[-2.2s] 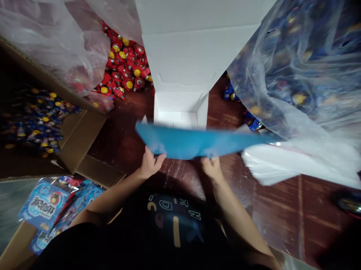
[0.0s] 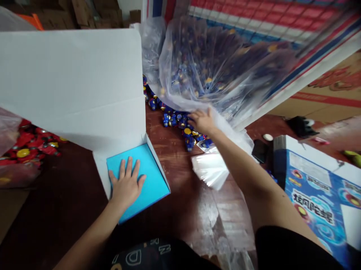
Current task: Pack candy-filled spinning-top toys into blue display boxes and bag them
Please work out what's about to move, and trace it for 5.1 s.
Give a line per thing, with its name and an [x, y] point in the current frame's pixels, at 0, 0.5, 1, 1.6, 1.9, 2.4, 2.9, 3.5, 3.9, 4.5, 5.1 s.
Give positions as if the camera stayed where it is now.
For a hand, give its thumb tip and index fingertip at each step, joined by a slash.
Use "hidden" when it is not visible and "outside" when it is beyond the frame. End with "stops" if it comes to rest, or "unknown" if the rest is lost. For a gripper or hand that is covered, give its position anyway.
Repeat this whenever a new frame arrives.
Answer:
blue and white cardboard display box: [125, 156] [122, 160] [127, 153] [155, 157] [158, 150] [159, 150] [161, 150] [134, 163] stops
large clear bag of blue toys: [217, 71] [171, 65] [115, 58] [115, 58] [115, 58] [115, 58] [115, 58] hidden hidden hidden hidden
red spinning-top toy: hidden hidden hidden hidden hidden hidden hidden hidden hidden [110, 176] [103, 194]
left hand: [143, 174]/[139, 160] [140, 177]/[138, 164] [143, 172]/[139, 159] [139, 156]/[139, 147] [57, 111]/[61, 109] unknown

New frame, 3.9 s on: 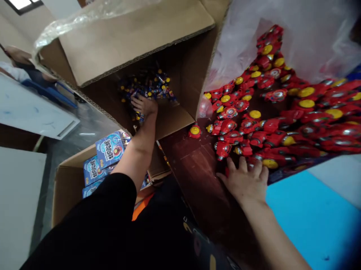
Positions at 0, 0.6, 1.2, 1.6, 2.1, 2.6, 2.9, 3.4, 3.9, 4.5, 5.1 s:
red spinning-top toy: hidden [247, 166] [232, 172] [241, 182] [259, 202] [279, 219] outside [345, 182] [350, 183] stops
red spinning-top toy: hidden hidden hidden hidden hidden hidden hidden hidden [247, 149] [272, 198] [274, 210]
blue candy tube with yellow cap: hidden hidden [167, 123] [197, 163] [218, 183] [229, 191] [313, 202] [312, 180] stops
blue candy tube with yellow cap: hidden hidden hidden hidden hidden hidden hidden hidden hidden [224, 178] [231, 184]
left hand: [150, 100]/[135, 95] [161, 99]/[153, 97] [169, 129]/[168, 126] [200, 166]/[200, 165] [227, 190]/[228, 186] [244, 203]/[237, 200] [271, 229]/[291, 203] [286, 250]/[309, 253] [182, 122]/[177, 114] [234, 185]/[240, 183] [239, 192]/[245, 189]
right hand: [221, 173]/[231, 159] [223, 171]/[228, 162] [227, 176]/[231, 164] [250, 180]/[248, 166] [264, 200]/[257, 195] [278, 233]/[290, 210] outside [349, 192]/[348, 170] [233, 167]/[241, 158] [267, 204]/[267, 189] [271, 229]/[301, 210]

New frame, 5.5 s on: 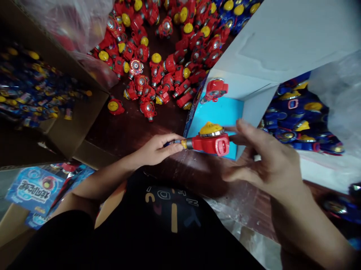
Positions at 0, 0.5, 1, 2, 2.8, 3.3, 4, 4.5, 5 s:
red spinning-top toy: [211, 141] [247, 112] [214, 114] [211, 107] stops
red spinning-top toy: [148, 110] [148, 110] [148, 110] [149, 115] [174, 146] [187, 160] [232, 152] [209, 131] [208, 126]
blue candy tube with yellow cap: [177, 143] [214, 114] [200, 116] stops
blue candy tube with yellow cap: hidden hidden hidden [81, 98] [148, 146] [166, 157] [195, 146] [197, 132] [196, 132]
left hand: [183, 148]/[187, 145] [202, 153]/[191, 115] [199, 150]/[190, 120] [83, 102]/[86, 96] [148, 151]/[154, 141] [162, 159]/[169, 152] [187, 157]/[191, 135] [197, 153]/[191, 126] [69, 108]/[59, 110]
right hand: [216, 161]/[223, 128] [236, 123]/[252, 103] [215, 120]/[225, 106] [148, 114]/[144, 112] [169, 157]/[165, 140] [177, 165]/[179, 153] [215, 156]/[215, 143] [205, 137]/[205, 128] unknown

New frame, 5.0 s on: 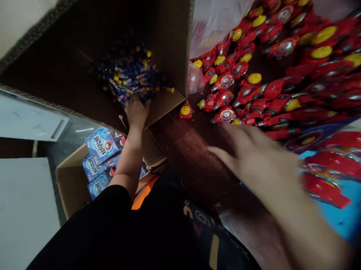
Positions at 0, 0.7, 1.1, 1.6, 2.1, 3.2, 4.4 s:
red spinning-top toy: hidden [235, 169] [263, 201] [280, 235] [344, 254] [309, 221] [309, 221]
red spinning-top toy: [225, 116] [225, 116] [225, 116] [225, 116] [225, 116] [225, 116] [242, 177]
blue candy tube with yellow cap: hidden [197, 156] [215, 178] [234, 199] [282, 224] [284, 203] hidden
left hand: [153, 97]/[145, 96] [205, 165]/[202, 155] [221, 191]/[225, 180] [243, 197]/[220, 202] [268, 232]/[293, 220] [198, 109]/[201, 97] [201, 162]/[209, 159]

